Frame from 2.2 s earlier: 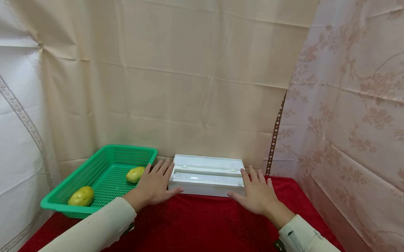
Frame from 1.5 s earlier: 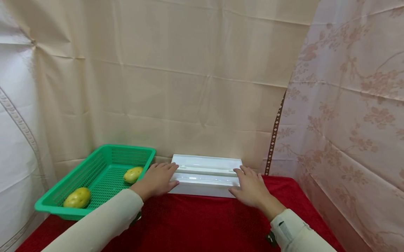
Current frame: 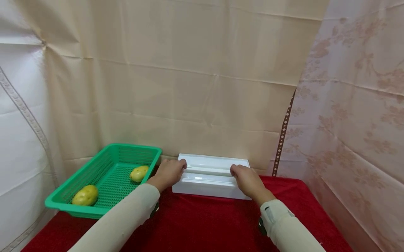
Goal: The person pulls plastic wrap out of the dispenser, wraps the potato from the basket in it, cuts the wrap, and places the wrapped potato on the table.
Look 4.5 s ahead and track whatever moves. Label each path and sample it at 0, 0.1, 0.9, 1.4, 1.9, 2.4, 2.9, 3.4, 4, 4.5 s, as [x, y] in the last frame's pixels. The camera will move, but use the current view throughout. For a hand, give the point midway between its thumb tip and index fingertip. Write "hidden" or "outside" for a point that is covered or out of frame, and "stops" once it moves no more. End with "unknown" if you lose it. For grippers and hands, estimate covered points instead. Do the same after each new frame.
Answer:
clear plastic wrap sheet: [208, 178] [208, 177] [213, 176] [213, 176] [213, 176] [214, 175] [213, 172] [215, 170] [215, 168] [216, 165]
left hand: [184, 170] [184, 169] [189, 172] [188, 169] [188, 170] [184, 167] [182, 162] [183, 157] [182, 152] [182, 148]
right hand: [234, 175] [234, 176] [239, 176] [240, 177] [245, 175] [247, 175] [248, 170] [251, 164] [254, 159] [257, 155]

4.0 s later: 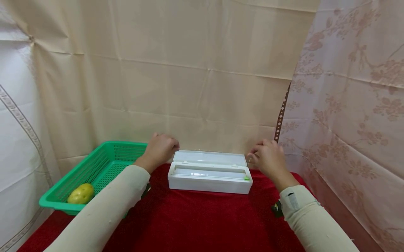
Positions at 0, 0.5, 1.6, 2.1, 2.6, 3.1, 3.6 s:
clear plastic wrap sheet: [211, 164] [212, 161] [213, 156] [214, 154] [215, 155] [215, 157] [216, 160]
left hand: [178, 149] [178, 145] [177, 137] [175, 135] [174, 137] [170, 139] [166, 144]
right hand: [250, 155] [253, 150] [259, 142] [262, 140] [267, 143] [272, 146] [276, 150]

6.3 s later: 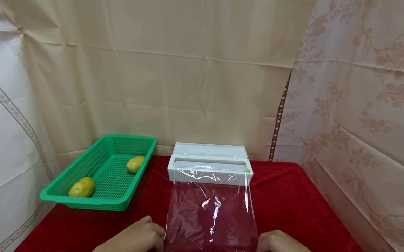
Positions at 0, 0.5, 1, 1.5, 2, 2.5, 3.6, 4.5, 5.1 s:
left hand: outside outside outside [164, 233] [151, 188] [140, 157] [138, 153] [137, 162] [136, 159]
right hand: outside outside [256, 239] [243, 208] [244, 209] [245, 210] [245, 209] [244, 211] [243, 212]

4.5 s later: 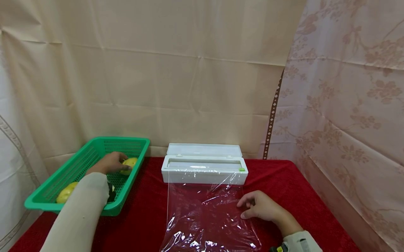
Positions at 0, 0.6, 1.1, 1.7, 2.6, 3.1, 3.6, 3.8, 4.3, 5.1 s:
yellow potato: [129, 165] [129, 162] [131, 154] [133, 148] [153, 155] [163, 166] [183, 179] [192, 187] [208, 211] [213, 229]
left hand: [130, 164] [128, 161] [131, 153] [134, 146] [151, 154] [162, 166] [183, 179] [191, 188] [206, 210] [212, 229]

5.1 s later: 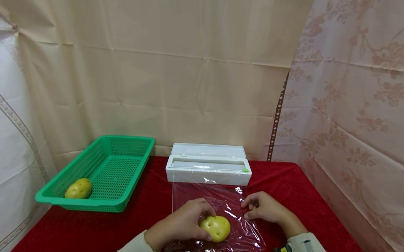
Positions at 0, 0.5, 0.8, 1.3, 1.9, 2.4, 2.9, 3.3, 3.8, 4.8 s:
yellow potato: [215, 228] [215, 227] [214, 226] [214, 226] [214, 226] [214, 226] [214, 226] [213, 221] [212, 217] [212, 211]
clear plastic wrap sheet: [211, 211] [211, 211] [211, 211] [211, 211] [211, 211] [211, 209] [211, 206] [211, 203] [210, 201] [210, 198]
left hand: [214, 229] [215, 227] [214, 225] [207, 223] [180, 250] [173, 251] [171, 240] [172, 234] [171, 213] [176, 208]
right hand: [243, 212] [244, 211] [246, 212] [250, 211] [251, 246] [254, 248] [255, 245] [255, 237] [251, 219] [245, 212]

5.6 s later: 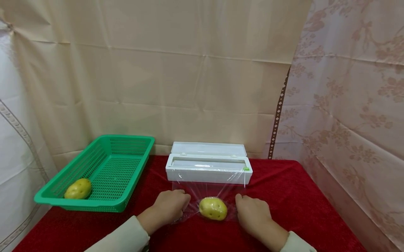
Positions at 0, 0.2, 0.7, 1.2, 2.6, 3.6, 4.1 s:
yellow potato: [213, 209] [213, 207] [213, 206] [212, 207] [210, 226] [211, 219] [211, 210]
left hand: [182, 210] [181, 211] [180, 211] [184, 220] [183, 221] [209, 216] [209, 202]
right hand: [243, 208] [242, 209] [242, 210] [246, 207] [232, 229] [221, 218] [216, 213]

